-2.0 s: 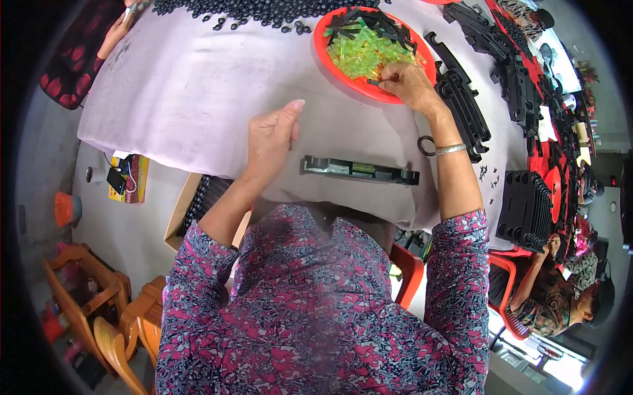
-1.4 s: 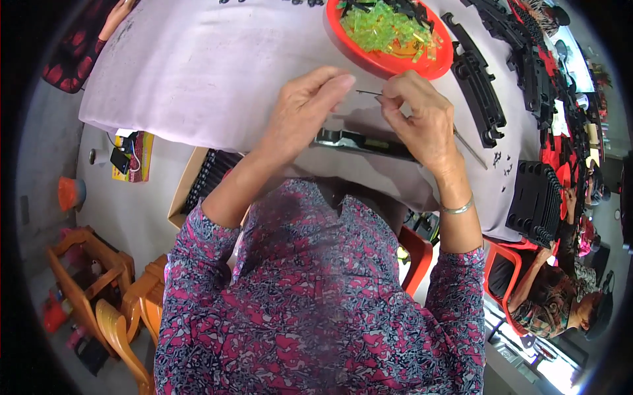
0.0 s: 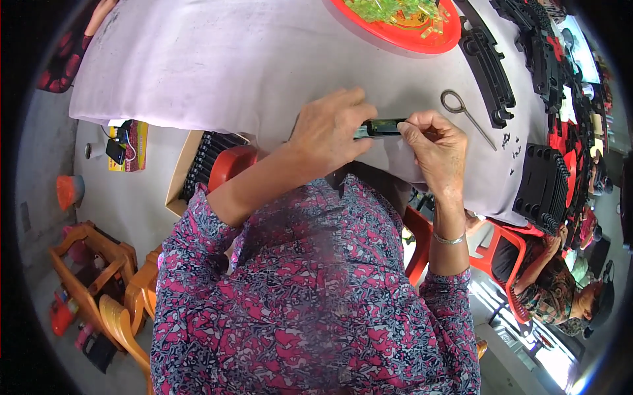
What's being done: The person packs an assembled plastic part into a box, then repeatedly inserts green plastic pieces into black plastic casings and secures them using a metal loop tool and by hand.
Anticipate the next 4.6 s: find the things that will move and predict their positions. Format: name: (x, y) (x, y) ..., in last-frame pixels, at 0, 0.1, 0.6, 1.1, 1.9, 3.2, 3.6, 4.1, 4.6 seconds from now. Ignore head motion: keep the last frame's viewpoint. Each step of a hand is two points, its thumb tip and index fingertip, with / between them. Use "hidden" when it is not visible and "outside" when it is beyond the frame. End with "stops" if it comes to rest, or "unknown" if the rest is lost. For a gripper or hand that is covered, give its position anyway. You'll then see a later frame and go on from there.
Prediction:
thin black plastic strip: (388, 121) (387, 124) (385, 126) (384, 126) (385, 127) (376, 127) (373, 128) stops
left hand: (369, 140)/(368, 119) (368, 139)/(369, 120) (368, 138)/(369, 120) (367, 139)/(367, 119) (357, 144)/(369, 133) (354, 143)/(369, 131) (354, 147)/(366, 134) (350, 148)/(365, 135) (351, 142)/(362, 131)
right hand: (402, 127)/(406, 128) (402, 124)/(405, 126) (402, 122)/(405, 124) (400, 122)/(405, 125) (402, 125)/(410, 124) (383, 143)/(382, 130) stops

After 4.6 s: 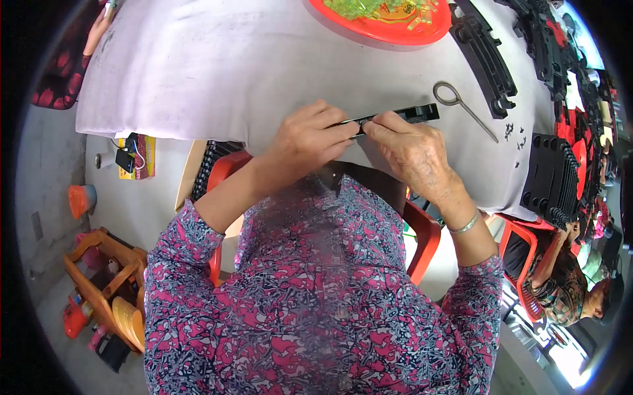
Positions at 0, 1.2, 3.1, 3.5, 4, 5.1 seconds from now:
metal loop tool: (466, 108) (455, 107) (440, 104) (442, 105) (442, 113) (421, 118)
left hand: (344, 141)/(353, 129) (354, 135)/(366, 121) (353, 138)/(369, 124) stops
right hand: (378, 142)/(372, 131) (452, 100)/(456, 97) (472, 66)/(441, 113) (461, 68)/(433, 117) (448, 87)/(436, 119) (410, 103)/(419, 125)

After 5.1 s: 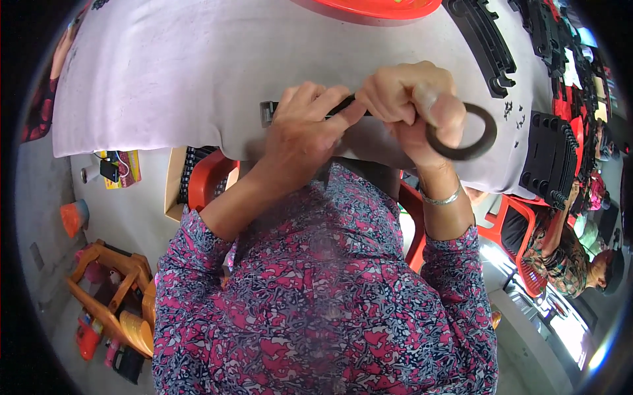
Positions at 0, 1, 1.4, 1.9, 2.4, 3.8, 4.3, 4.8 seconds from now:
black plastic casing: (340, 107) (342, 105) (340, 108) (339, 109) (338, 110) (354, 99) stops
metal loop tool: (420, 113) (419, 80) (454, 91) (455, 89) (452, 89) (492, 126) (493, 158) (489, 153)
left hand: (337, 126)/(359, 107) (344, 121)/(361, 104) (340, 123)/(356, 107) (335, 123)/(356, 108) (338, 121)/(358, 108) (350, 106)/(362, 77) (336, 123)/(363, 115) (339, 125)/(348, 71)
right hand: (407, 96)/(415, 115) (413, 48)/(403, 91) (487, 62)/(450, 96) (482, 64)/(447, 97) (487, 62)/(448, 96) (541, 118)/(503, 134) (536, 151)/(503, 164) (531, 143)/(498, 158)

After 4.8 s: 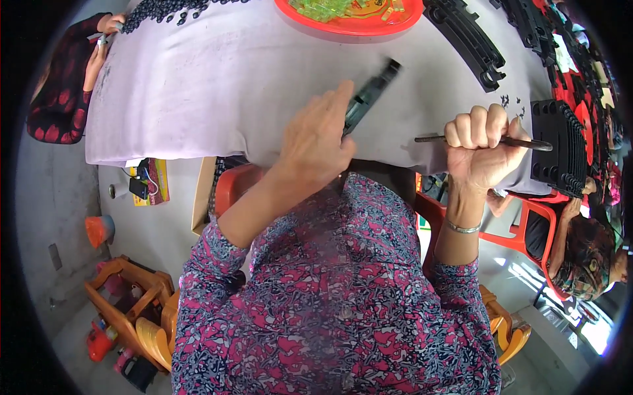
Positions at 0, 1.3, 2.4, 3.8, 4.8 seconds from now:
black plastic casing: (354, 112) (350, 116) (354, 117) (342, 122) (337, 119)
metal loop tool: (485, 140) (444, 106) (441, 100) (453, 99) (453, 99)
left hand: (346, 133)/(348, 85) (352, 137)/(363, 126) (352, 135)/(360, 126) (338, 138)/(333, 115) (332, 139)/(333, 116)
right hand: (520, 120)/(493, 142) (467, 80)/(445, 111) (469, 73)/(438, 105) (373, 142)/(386, 120) (347, 145)/(350, 135)

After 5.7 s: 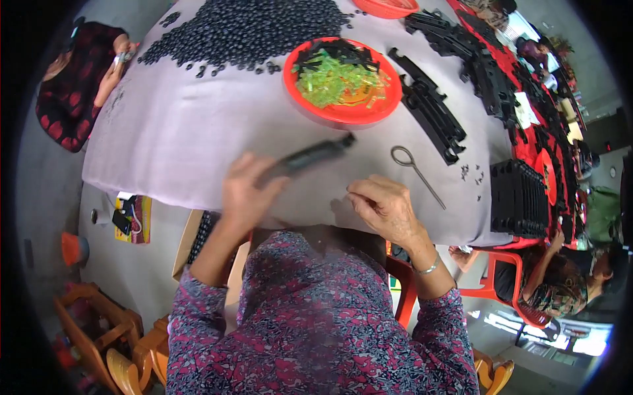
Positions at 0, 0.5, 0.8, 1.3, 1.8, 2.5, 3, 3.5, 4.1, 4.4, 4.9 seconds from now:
black plastic casing: (302, 160) (157, 133) (150, 133) (155, 139) stops
black plastic casing: (430, 128) (430, 128) (430, 128) (430, 128) (430, 128) (430, 128) (430, 128) (429, 130) (372, 156) (337, 174) (338, 175)
left hand: (280, 181)/(273, 164) (153, 152)/(141, 149) (148, 152)/(135, 148) (234, 171)/(228, 151) (326, 207)/(328, 191) (330, 211)/(334, 194) (330, 208)/(333, 194) (333, 210)/(334, 197) (334, 209)/(337, 189) (321, 247)/(317, 175) (347, 364)/(383, 372)
right hand: (354, 197)/(351, 191) (357, 192)/(357, 191) (356, 191)/(357, 190) (365, 183)/(365, 186) (324, 214)/(334, 213) (341, 206)/(341, 211) (439, 143)/(449, 143) (435, 155)/(445, 149) (395, 182)/(404, 172) (360, 192)/(367, 179) (359, 193)/(368, 179)

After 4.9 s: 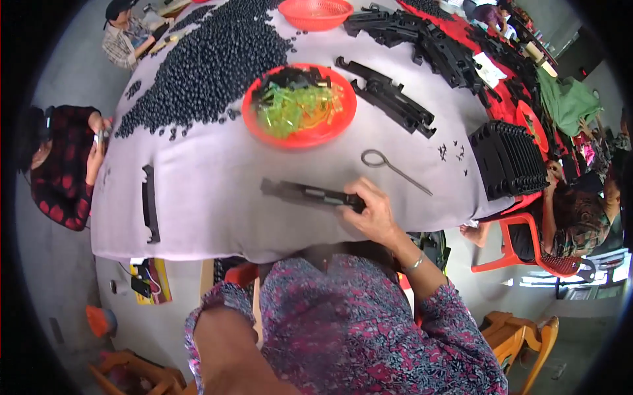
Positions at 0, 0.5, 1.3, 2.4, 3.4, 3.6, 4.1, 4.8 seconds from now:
black plastic casing: (314, 195) (308, 196) (312, 187) (322, 192) (321, 203) (319, 202) (310, 204) (326, 203)
small green plastic piece: hidden hidden hidden hidden (330, 144) (333, 174) (328, 199) (347, 193)
left hand: (325, 366)/(324, 368) outside outside (311, 201)/(306, 181) (312, 210)/(308, 185) (314, 209)/(307, 177) (321, 213)/(319, 203) (321, 211)/(316, 180)
right hand: (342, 204)/(346, 189) (337, 209)/(341, 192) (343, 201)/(344, 184) (365, 167)/(368, 158) (333, 150)/(324, 128) (341, 185)/(324, 155) (335, 210)/(324, 191) (359, 194)/(360, 191)

